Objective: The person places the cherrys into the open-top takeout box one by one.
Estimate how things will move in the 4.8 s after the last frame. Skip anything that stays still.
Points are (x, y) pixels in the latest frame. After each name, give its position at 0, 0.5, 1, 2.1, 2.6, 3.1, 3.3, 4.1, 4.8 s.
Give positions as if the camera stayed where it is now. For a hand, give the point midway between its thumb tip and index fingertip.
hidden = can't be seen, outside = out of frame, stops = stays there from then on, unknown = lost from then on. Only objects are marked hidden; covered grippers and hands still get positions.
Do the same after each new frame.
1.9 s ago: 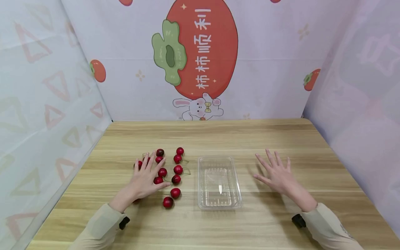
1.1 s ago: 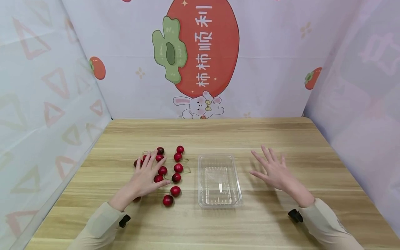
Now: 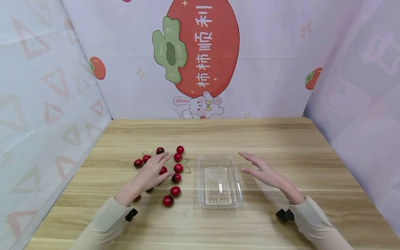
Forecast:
left hand: (172, 164) (177, 165) (180, 166) (187, 172) (189, 174) (188, 174) (187, 173) (187, 170) (187, 165)
right hand: (242, 161) (237, 166) (234, 167) stops

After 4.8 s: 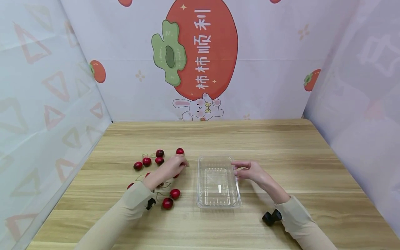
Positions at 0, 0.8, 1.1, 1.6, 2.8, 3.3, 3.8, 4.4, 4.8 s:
pair of red cherries: (177, 172) (180, 166) (186, 164) (195, 164) (205, 170) (206, 172) stops
left hand: (187, 167) (189, 161) (191, 159) (195, 158) (203, 165) (204, 167) (204, 167) (202, 163) (198, 159)

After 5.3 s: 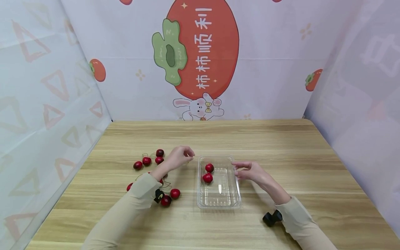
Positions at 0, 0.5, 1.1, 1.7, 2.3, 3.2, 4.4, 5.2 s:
left hand: (193, 158) (190, 161) (187, 163) (186, 165) (185, 164) (184, 162) (185, 152) (184, 146)

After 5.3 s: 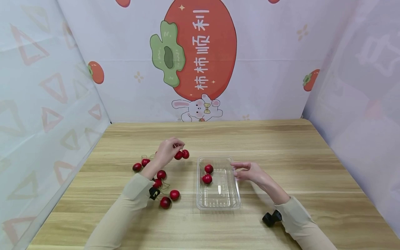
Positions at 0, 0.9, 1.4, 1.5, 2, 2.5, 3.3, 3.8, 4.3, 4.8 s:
pair of red cherries: (182, 155) (195, 152) (204, 154) (206, 155) (213, 159) (217, 163) (219, 166) stops
left hand: (184, 147) (195, 143) (205, 145) (207, 146) (214, 152) (217, 155) (218, 160) (218, 161) (217, 162) (215, 161)

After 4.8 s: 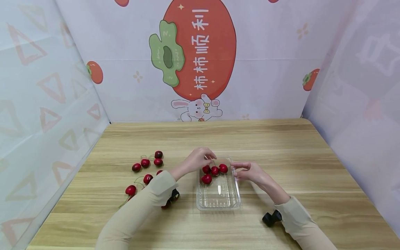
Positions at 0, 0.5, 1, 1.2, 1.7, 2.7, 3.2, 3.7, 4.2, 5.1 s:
left hand: (214, 161) (209, 160) (200, 158) (195, 159) (187, 166) (173, 178) (168, 183) stops

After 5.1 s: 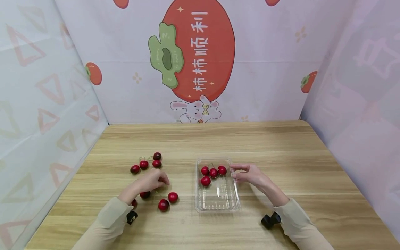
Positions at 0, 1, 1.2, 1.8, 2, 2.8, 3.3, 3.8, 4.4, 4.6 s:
pair of red cherries: (159, 182) (157, 179) (158, 179) (161, 177) (163, 176) (171, 174) (180, 173) (187, 172) (198, 171) (201, 170)
left hand: (167, 186) (165, 176) (165, 174) (165, 171) (166, 170) (174, 168) (181, 166) (189, 165) (201, 164) (205, 164)

